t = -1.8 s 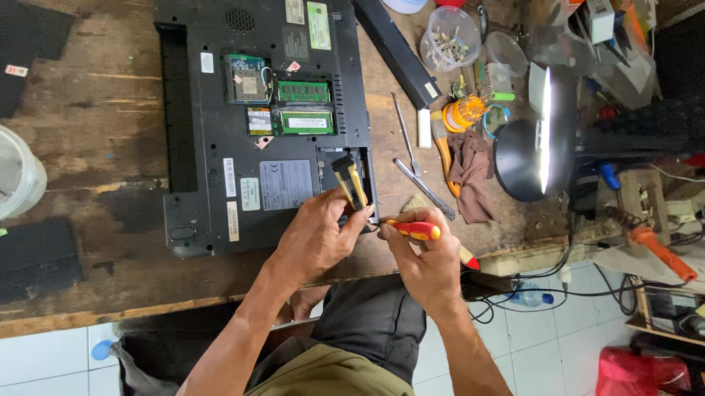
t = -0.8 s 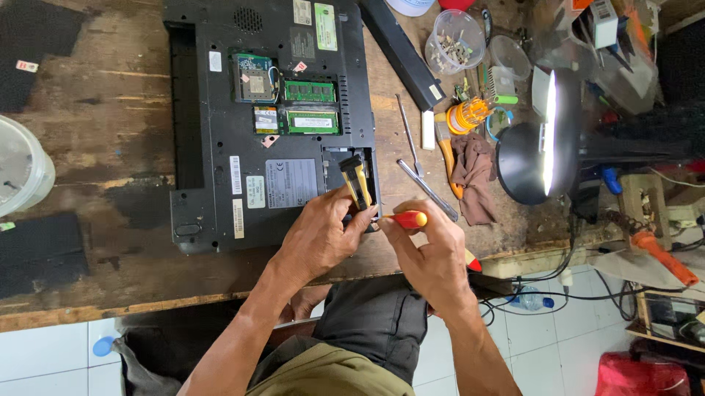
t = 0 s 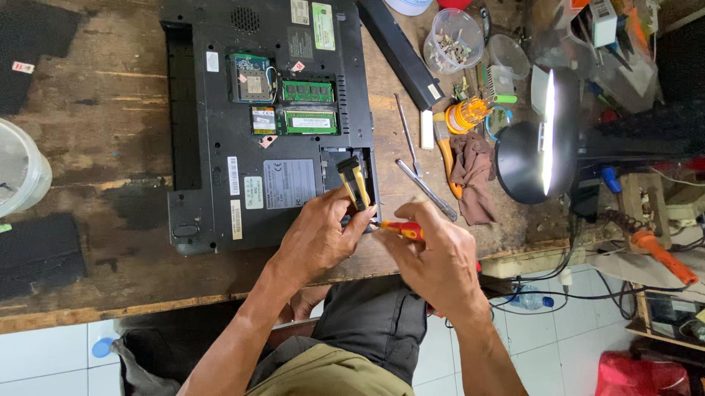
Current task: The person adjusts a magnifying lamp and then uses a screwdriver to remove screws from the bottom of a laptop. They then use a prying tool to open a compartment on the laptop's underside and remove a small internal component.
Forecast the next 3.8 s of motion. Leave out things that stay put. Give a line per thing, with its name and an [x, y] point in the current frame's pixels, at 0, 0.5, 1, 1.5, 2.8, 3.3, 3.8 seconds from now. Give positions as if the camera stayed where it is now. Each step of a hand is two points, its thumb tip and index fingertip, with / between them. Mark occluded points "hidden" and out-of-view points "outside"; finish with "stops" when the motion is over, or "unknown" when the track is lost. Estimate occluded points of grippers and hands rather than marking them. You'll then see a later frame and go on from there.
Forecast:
right hand: [384, 233]/[394, 216] [392, 223]/[397, 205] stops

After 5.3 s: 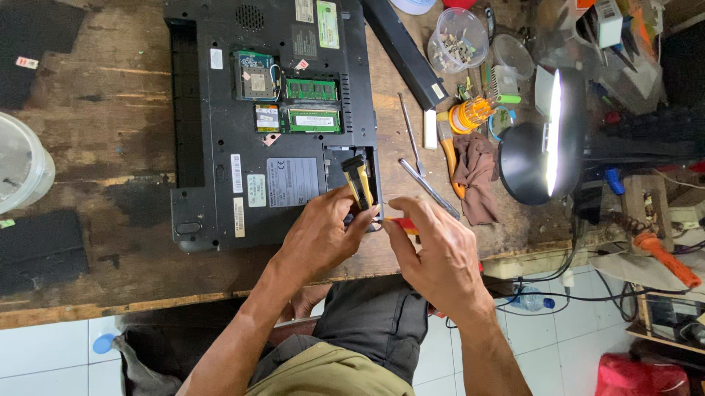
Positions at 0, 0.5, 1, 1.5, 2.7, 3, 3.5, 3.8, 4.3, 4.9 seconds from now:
red and yellow screwdriver: [402, 223] [401, 225] [401, 225] [402, 225] [423, 218] [428, 205] [406, 200] [424, 202] [418, 208] [405, 228]
yellow and black utility knife: [359, 185] [359, 184] [358, 184] [358, 184] [356, 189] [349, 155] [325, 155] [224, 153] outside [3, 166]
left hand: [383, 205]/[373, 209] [378, 208]/[372, 210] [378, 208]/[372, 210] [377, 207]/[373, 208] [368, 194]/[377, 195] [356, 185]/[366, 178] [358, 189]/[360, 183] [263, 190]/[268, 174] outside [9, 190]/[18, 180]
right hand: [389, 219]/[391, 202] [395, 225]/[391, 203] [393, 225]/[392, 203] [394, 225]/[393, 203] [415, 218]/[415, 194] [423, 205]/[432, 181] [395, 205]/[402, 181] [418, 205]/[431, 184] [411, 210]/[425, 189] [394, 234]/[398, 215]

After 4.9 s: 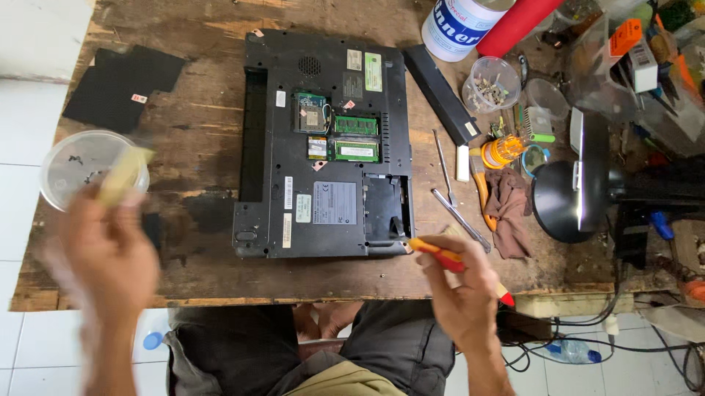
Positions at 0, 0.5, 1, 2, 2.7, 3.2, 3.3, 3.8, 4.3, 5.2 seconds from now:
red and yellow screwdriver: [434, 252] [383, 247] [378, 243] [441, 230] [323, 264] [312, 258] [313, 260] [309, 254] [287, 257] [316, 163]
yellow and black utility knife: [123, 178] [240, 179] [237, 185] [271, 185] [276, 186] [267, 192] [261, 192] [261, 196] [259, 195] [264, 187]
left hand: [124, 196]/[131, 190] [230, 195]/[234, 189] [229, 200]/[235, 190] [268, 203]/[273, 203] [270, 207]/[276, 204] [265, 214]/[270, 205] [260, 217]/[265, 206] [259, 215]/[270, 213] [259, 216]/[264, 210] [260, 214]/[272, 207]
right hand: [424, 256]/[428, 239] [376, 252]/[378, 236] [374, 251]/[369, 231] [442, 226]/[446, 223] [315, 269]/[315, 259] [303, 262]/[301, 246] [304, 265]/[304, 247] [302, 262]/[301, 244] [268, 257]/[285, 253] [308, 168]/[303, 156]

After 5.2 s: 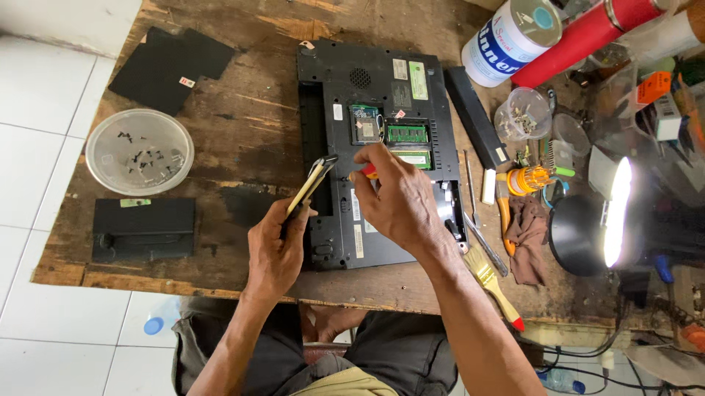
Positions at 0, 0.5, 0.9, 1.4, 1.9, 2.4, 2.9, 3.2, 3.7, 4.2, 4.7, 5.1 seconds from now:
black laptop: [380, 153] [380, 154] [380, 154] [381, 153] [380, 154] [380, 154] [380, 154] [380, 154] [383, 157] [392, 159] [394, 159] [384, 158]
red and yellow screwdriver: [368, 172] [360, 170] [354, 169] [362, 167] [356, 168] [360, 162] [359, 165] [369, 161] [477, 230] [461, 270] [502, 225] [506, 232]
yellow and black utility knife: [308, 188] [310, 189] [309, 189] [308, 189] [307, 190] [305, 188] [305, 188] [304, 188] [300, 181] [457, 270] [511, 216] [530, 215]
left hand: [301, 214]/[313, 209] [301, 217]/[310, 212] [302, 217]/[312, 213] [300, 217]/[310, 212] [299, 212]/[308, 207] [300, 215]/[310, 211] [299, 214]/[309, 209] [300, 213]/[309, 207] [292, 209]/[299, 205] [420, 316]/[406, 298] [348, 274]/[320, 224] [338, 238]/[307, 196]
right hand: [359, 175]/[357, 163] [347, 163]/[345, 167] [343, 171]/[343, 160] [343, 162]/[349, 161] [350, 175]/[345, 151] [339, 157]/[352, 147] [363, 172]/[350, 140] [370, 170]/[361, 137] [473, 233]/[483, 237] [437, 270]/[429, 281] [495, 233]/[503, 225] [473, 208]/[476, 195]

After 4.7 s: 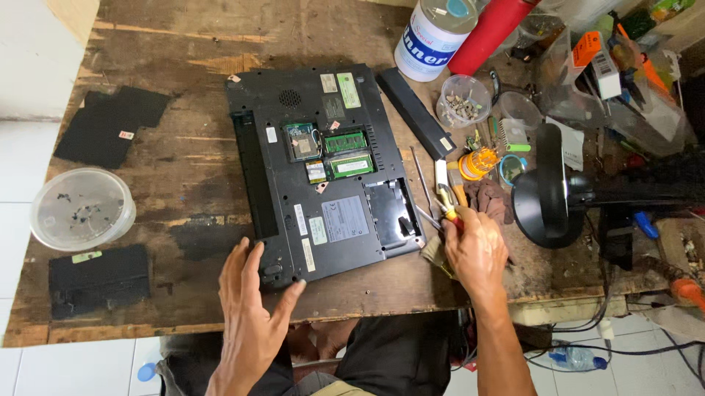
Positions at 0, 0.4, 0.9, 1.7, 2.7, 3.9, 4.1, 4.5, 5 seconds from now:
black laptop: [324, 169] [322, 170] [322, 171] [314, 185] [299, 184] [300, 206] stops
red and yellow screwdriver: [449, 213] [451, 219] [454, 227] [454, 227] [454, 227] [454, 227] [454, 227] [467, 227] [471, 198]
yellow and black utility knife: [446, 204] [452, 200] [452, 200] [452, 200] [452, 200] [452, 200] [452, 200] [454, 206] [475, 188]
metal tweezers: [430, 219] [430, 219] [430, 219] [430, 219] [430, 219] hidden hidden [429, 254] [439, 213]
wooden paintbrush with red tip: [438, 255] [438, 255] [438, 255] [438, 255] [438, 255] [438, 255] [438, 255] [502, 301] [506, 285]
left hand: [297, 289]/[262, 245] [281, 256]/[250, 220] [265, 178]/[240, 166] [278, 150]/[244, 136] [251, 245]/[193, 233] [226, 199]/[184, 163] [353, 285]/[341, 233] [354, 274]/[348, 235] [354, 273]/[350, 238]
right hand: [449, 221]/[457, 212] [415, 202]/[420, 188] [402, 191]/[406, 176] [378, 245]/[381, 235] [384, 116]/[389, 100] [413, 262]/[426, 229] [440, 261]/[435, 244] [449, 259]/[440, 246] [460, 222]/[455, 210]

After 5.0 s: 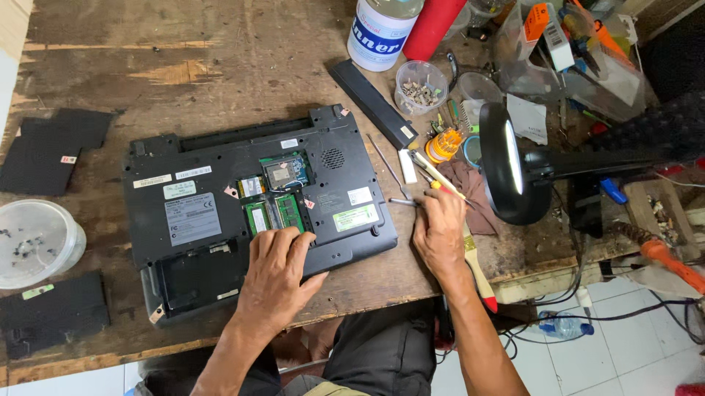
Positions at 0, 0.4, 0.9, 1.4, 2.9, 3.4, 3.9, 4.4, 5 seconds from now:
black laptop: [258, 209] [267, 225] [265, 225] [260, 222] [251, 231] [265, 240] [280, 264] [281, 256] [304, 266]
metal tweezers: [405, 202] [405, 197] [432, 200] stops
left hand: [323, 274]/[313, 239] [326, 306]/[314, 266] [175, 236]/[126, 228] [156, 223]/[139, 225] [110, 268]/[83, 251] [126, 273]/[101, 250] [144, 295]/[122, 288] [134, 287]/[107, 269] [155, 255]/[141, 242]
right hand: [425, 210]/[418, 198] [417, 202]/[416, 190] [374, 204]/[371, 208] [383, 207]/[384, 200] [431, 221]/[406, 204] [422, 232]/[413, 214] [430, 257]/[423, 240] [433, 265]/[425, 250] [444, 303]/[436, 289]

